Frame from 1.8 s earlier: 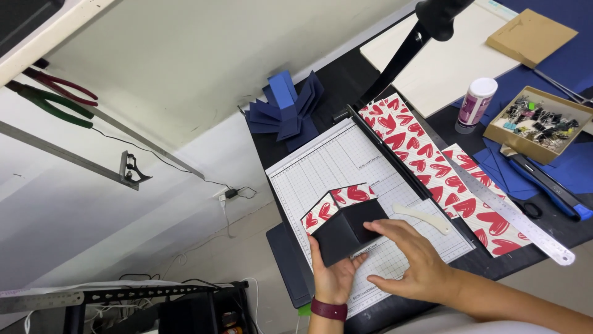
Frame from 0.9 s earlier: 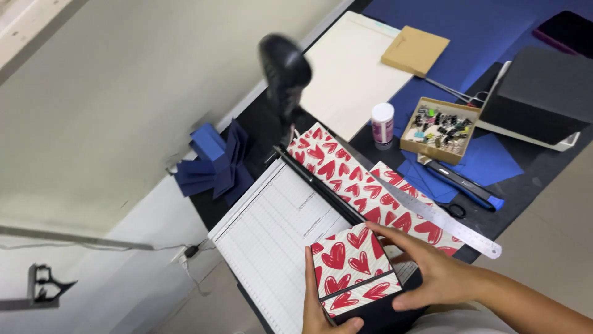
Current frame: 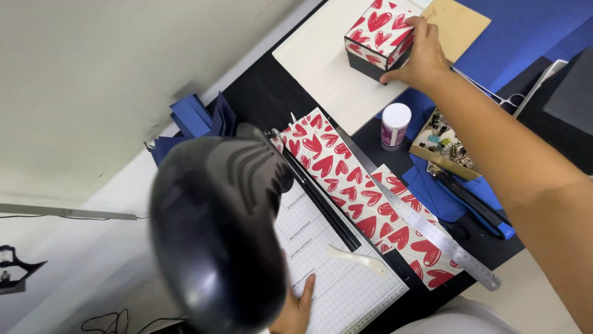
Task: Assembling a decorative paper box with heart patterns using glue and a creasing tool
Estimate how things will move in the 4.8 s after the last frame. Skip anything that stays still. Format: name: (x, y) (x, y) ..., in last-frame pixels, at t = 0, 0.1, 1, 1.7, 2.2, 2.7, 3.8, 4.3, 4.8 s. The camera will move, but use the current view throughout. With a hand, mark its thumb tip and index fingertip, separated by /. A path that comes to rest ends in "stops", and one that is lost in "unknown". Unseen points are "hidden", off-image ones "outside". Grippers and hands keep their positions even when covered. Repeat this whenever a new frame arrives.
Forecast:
long heart-patterned paper strip: (343, 176) (343, 176) (340, 174) (419, 182) (290, 285) (313, 264) (322, 217) stops
cream plastic creasing tool: (357, 259) (357, 259) (357, 259) (357, 259) (351, 262) (387, 218) hidden hidden hidden
left hand: (313, 278)/(283, 266) (312, 276)/(280, 250) (306, 281)/(280, 259) (300, 288)/(282, 269) (276, 290)/(237, 271) (302, 270)/(275, 242) (301, 233)/(265, 185) stops
right hand: (382, 77)/(408, 19) (397, 65)/(424, 3) (357, 195)/(362, 167) (441, 185)/(446, 171) (371, 273)/(365, 268) (399, 236)/(393, 228) (380, 235)/(369, 213) stops

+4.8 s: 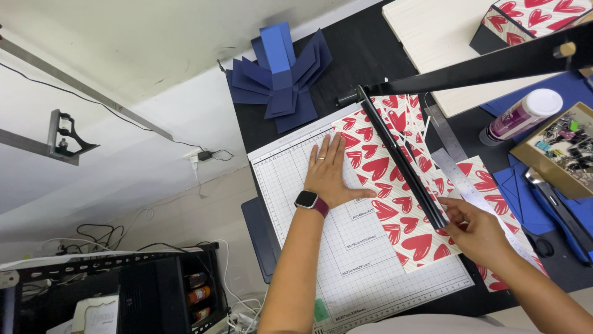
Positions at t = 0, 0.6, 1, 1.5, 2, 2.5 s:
paper cutter blade arm with black handle: (533, 58) (533, 58) (533, 58) (533, 58) (568, 115) (472, 242)
left hand: (375, 194)/(344, 138) (376, 194)/(344, 137) (376, 194)/(345, 137) (376, 195)/(344, 137) (380, 194)/(348, 139) (384, 199)/(355, 144)
right hand: (451, 225)/(440, 200) (449, 225)/(439, 200) (451, 224)/(440, 200) (488, 205)/(474, 178) outside (490, 327)/(505, 321)

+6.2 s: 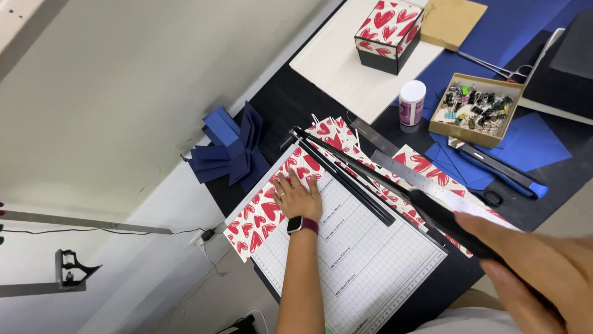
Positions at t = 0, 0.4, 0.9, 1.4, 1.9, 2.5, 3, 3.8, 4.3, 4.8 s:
long heart-patterned paper strip: (271, 202) (267, 223) (279, 256) (282, 219) (307, 149) (293, 137) (301, 137) (243, 150) (261, 151) (308, 155)
paper cutter blade arm with black handle: (408, 195) (414, 221) (313, 96) (344, 97) (344, 97) (344, 97) (344, 97) (344, 97) (344, 97) (435, 200)
left hand: (311, 175)/(289, 169) (311, 176)/(288, 169) (317, 198)/(292, 190) (305, 230)/(283, 226) (304, 212)/(305, 199) (304, 188)/(296, 176) (303, 187)/(294, 174) (303, 185)/(295, 172) (308, 184)/(295, 172) (310, 185)/(301, 168)
right hand: (500, 276)/(471, 221) (498, 301)/(504, 289) (305, 75)/(360, 53) (393, 193)/(407, 199) (393, 83)/(398, 86) (389, 89)/(381, 85) (392, 88)/(392, 80) (379, 64)/(373, 57) unknown

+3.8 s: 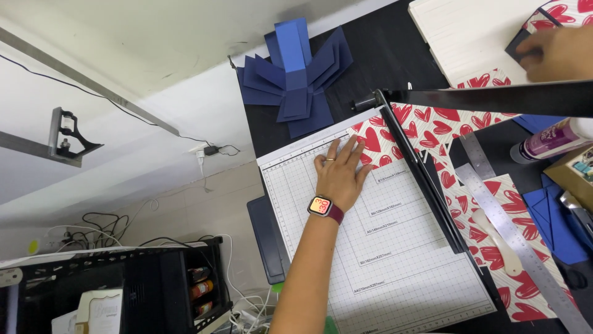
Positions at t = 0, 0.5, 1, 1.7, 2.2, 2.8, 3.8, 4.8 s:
long heart-patterned paper strip: (434, 122) (469, 140) (562, 189) outside (455, 115) (480, 106) (414, 128) (416, 130)
paper cutter blade arm with black handle: (533, 99) (533, 99) (565, 275) outside outside stops
heart-patterned paper square: hidden hidden hidden (378, 147) (333, 227) (334, 246) (348, 256) (348, 256)
left hand: (370, 165)/(363, 144) (374, 165)/(362, 144) (374, 167)/(372, 142) (398, 178)/(381, 145) (361, 255)/(334, 230) (370, 227)/(355, 207) (372, 172)/(363, 155) (370, 170)/(359, 148)

